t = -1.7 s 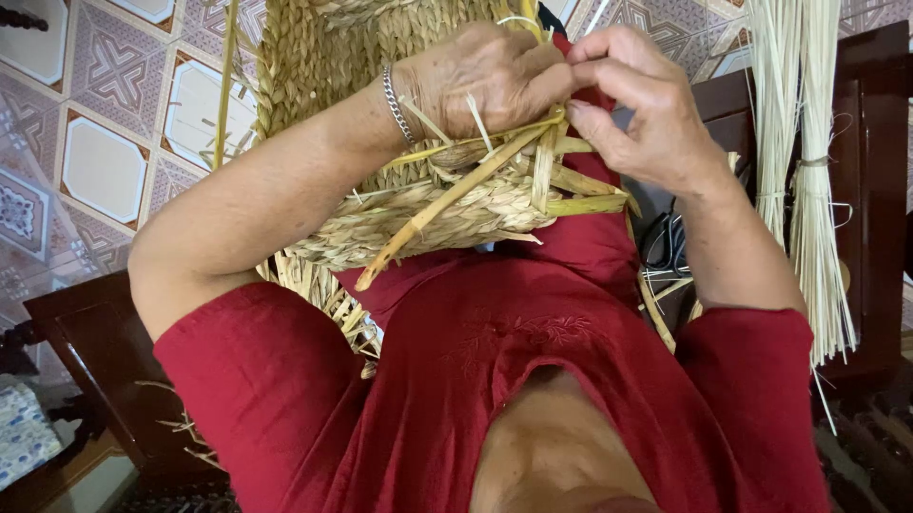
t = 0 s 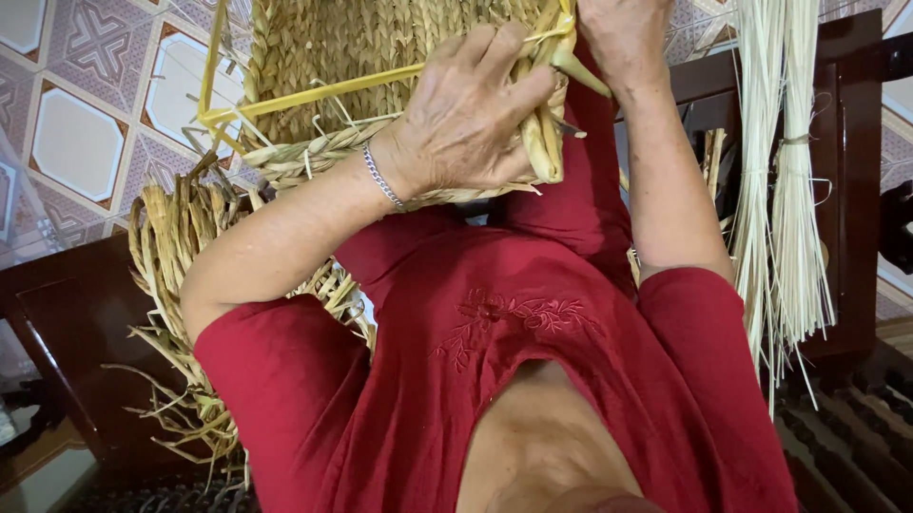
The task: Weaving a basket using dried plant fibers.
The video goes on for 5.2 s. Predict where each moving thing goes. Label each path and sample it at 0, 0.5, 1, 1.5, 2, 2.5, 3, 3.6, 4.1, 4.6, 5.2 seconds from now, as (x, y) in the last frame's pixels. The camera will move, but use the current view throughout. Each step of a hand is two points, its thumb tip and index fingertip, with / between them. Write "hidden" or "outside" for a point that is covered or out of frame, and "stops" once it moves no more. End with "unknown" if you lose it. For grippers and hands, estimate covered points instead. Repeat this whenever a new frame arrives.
woven fiber basket: (399, 86) (397, 85) (391, 91) (401, 92) (392, 95) (380, 91) (372, 100) (329, 108) (291, 115) (383, 68) (490, 28)
left hand: (543, 128)/(537, 82) (530, 124)/(543, 66) (525, 120)/(537, 54) (511, 90)/(541, 55) (498, 89)/(521, 41) (511, 195)/(546, 162) (537, 51)/(533, 10) unknown

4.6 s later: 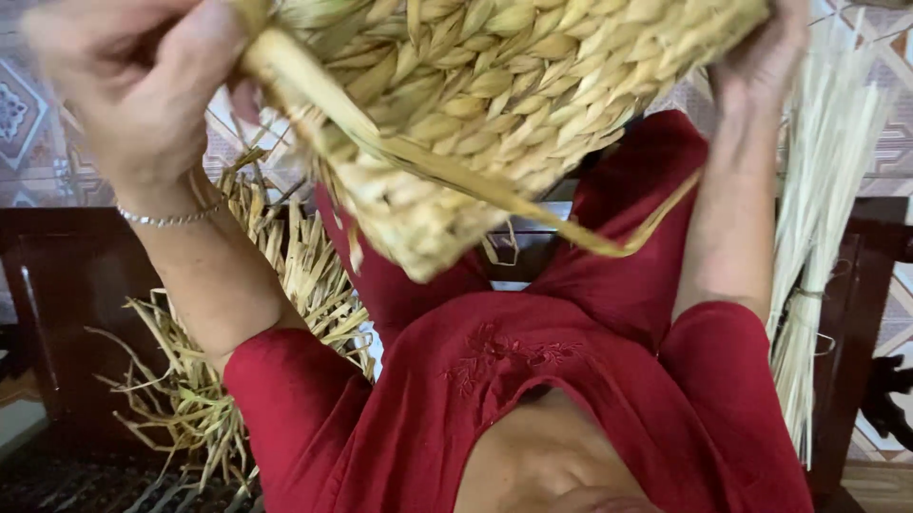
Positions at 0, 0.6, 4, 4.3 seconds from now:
woven fiber basket: (492, 100) (568, 101) (511, 136) (464, 142)
left hand: outside (369, 66)/(374, 57) unknown
right hand: outside (752, 123)/(764, 103) (530, 104)/(536, 105) (475, 113)/(475, 117)

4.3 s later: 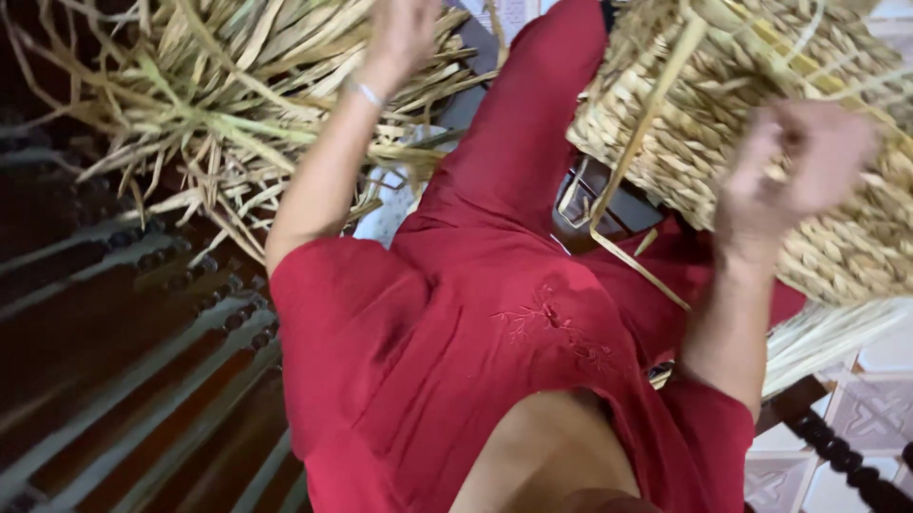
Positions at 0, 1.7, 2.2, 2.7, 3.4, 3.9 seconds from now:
woven fiber basket: (756, 135) (847, 174) (829, 173) (817, 168) (821, 170) (824, 173)
long dried fiber strand: hidden (906, 219) (890, 227) (813, 235) (815, 257) (816, 275)
left hand: outside/(432, 7) (696, 48)/(715, 36) (695, 34)/(706, 28) (706, 50)/(712, 46) unknown
right hand: (769, 107)/(768, 112) (780, 66)/(786, 64) (733, 68)/(754, 61) (663, 118)/(697, 108) unknown

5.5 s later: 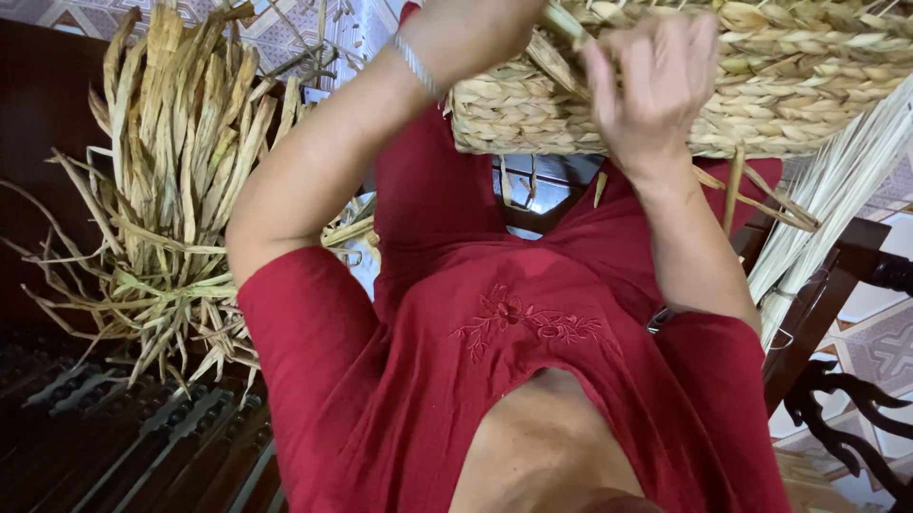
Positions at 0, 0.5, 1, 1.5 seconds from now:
long dried fiber strand: (706, 177) (733, 127) (710, 120) (725, 25)
left hand: (520, 20)/(541, 9) (539, 40)/(561, 7) (534, 39)/(537, 21) (530, 40)/(541, 12)
right hand: (587, 47)/(615, 44) (601, 61)/(612, 38) (566, 84)/(577, 81) (553, 36)/(559, 41)

